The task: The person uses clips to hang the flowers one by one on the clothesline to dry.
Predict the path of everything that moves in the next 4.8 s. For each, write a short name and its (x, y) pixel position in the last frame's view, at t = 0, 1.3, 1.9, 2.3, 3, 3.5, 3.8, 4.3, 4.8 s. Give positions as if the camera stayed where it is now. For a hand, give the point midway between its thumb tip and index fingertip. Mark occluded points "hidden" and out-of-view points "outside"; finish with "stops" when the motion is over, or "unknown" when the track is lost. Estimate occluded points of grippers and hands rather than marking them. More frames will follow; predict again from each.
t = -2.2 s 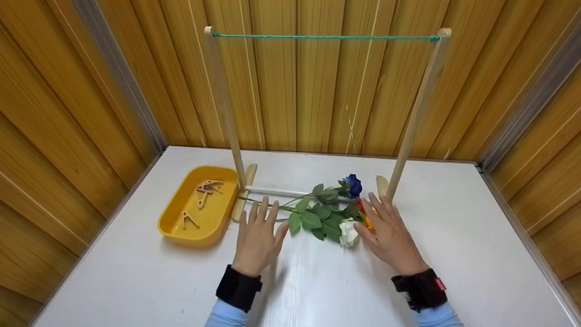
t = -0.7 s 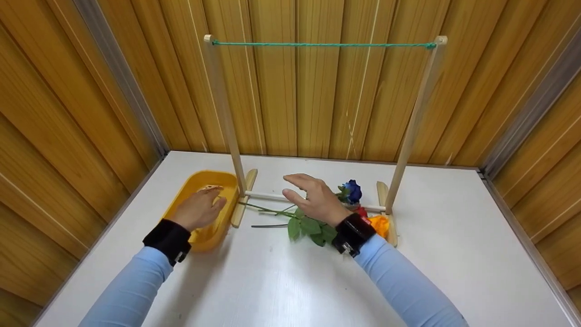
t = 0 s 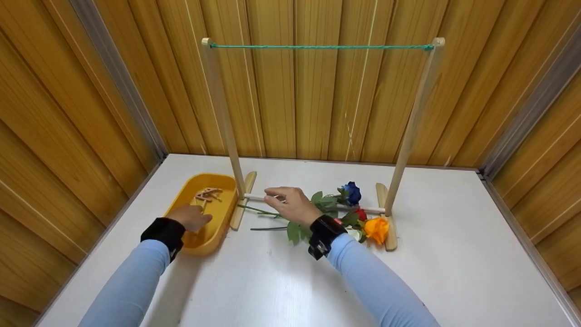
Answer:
left hand: (209, 218) (216, 222) (234, 206) (258, 201) (304, 224) (314, 236) (317, 238) (313, 235) (316, 229)
right hand: (269, 198) (249, 216) (264, 209) (283, 201) (311, 210) (316, 223) (320, 217) (319, 223) (323, 225)

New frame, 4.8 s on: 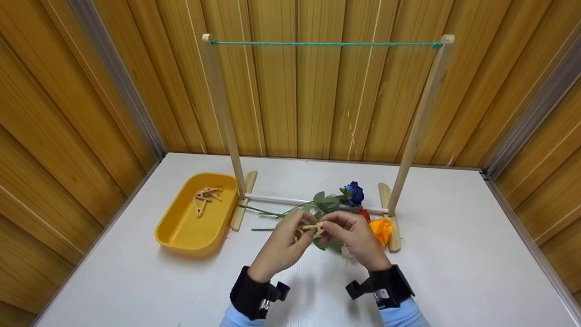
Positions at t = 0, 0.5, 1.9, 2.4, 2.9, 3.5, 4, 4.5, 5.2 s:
white artificial rose: (321, 241) (321, 241) (321, 241) (303, 230) (301, 222) (302, 207) (313, 233) (321, 246) (310, 247)
beige clothespin: (313, 228) (314, 228) (287, 211) (285, 210) (281, 208) (272, 203) (274, 204) stops
left hand: (320, 231) (321, 231) (293, 213) (291, 212) (286, 209) (275, 205) (280, 206) stops
right hand: (326, 226) (326, 225) (340, 229) (334, 239) (338, 229) (349, 220) (363, 241) (366, 258) (339, 246)

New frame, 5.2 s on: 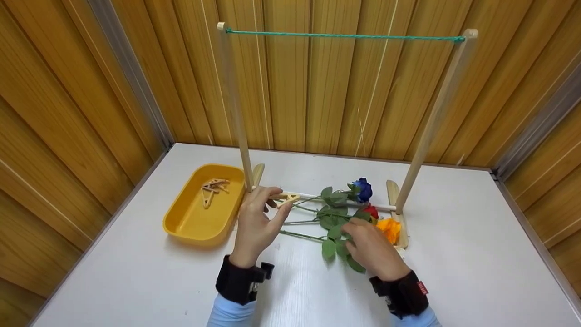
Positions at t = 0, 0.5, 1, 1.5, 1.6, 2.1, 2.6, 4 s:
white artificial rose: (336, 243) (326, 242) (367, 252) (367, 253) (367, 253) (368, 253) (370, 251) (327, 232)
beige clothespin: (287, 199) (287, 200) (291, 200) (290, 200) (291, 200) (290, 201) (293, 204) (273, 173)
left hand: (292, 201) (292, 201) (295, 202) (294, 202) (294, 202) (295, 203) (298, 206) (278, 176)
right hand: (347, 242) (326, 241) (319, 248) (321, 253) (322, 253) (322, 254) (320, 251) (315, 201)

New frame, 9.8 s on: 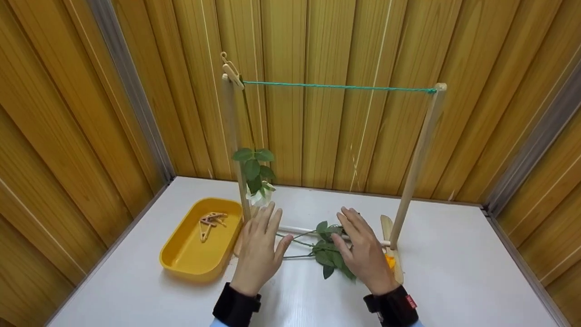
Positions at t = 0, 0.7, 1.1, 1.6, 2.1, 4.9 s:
left hand: (290, 226) (298, 241) (291, 242) (271, 240) (257, 230) (214, 227)
right hand: (340, 228) (333, 249) (319, 251) (304, 247) (297, 242) (267, 248)

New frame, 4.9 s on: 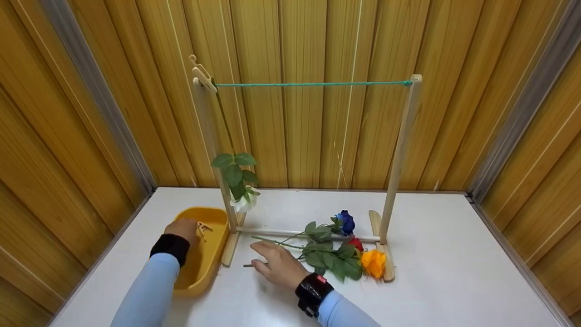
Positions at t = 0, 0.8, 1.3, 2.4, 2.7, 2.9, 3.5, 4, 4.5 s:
pale pink clothespin: hidden hidden hidden (277, 245) (282, 247) (286, 251) (288, 254) (284, 251) (276, 242)
left hand: (199, 238) (219, 225) (251, 226) (291, 248) (292, 250) (293, 252) (292, 257) (287, 254) (281, 245)
right hand: (256, 255) (267, 247) (276, 243) (290, 256) (291, 258) (292, 259) (299, 257) (303, 255) (319, 255)

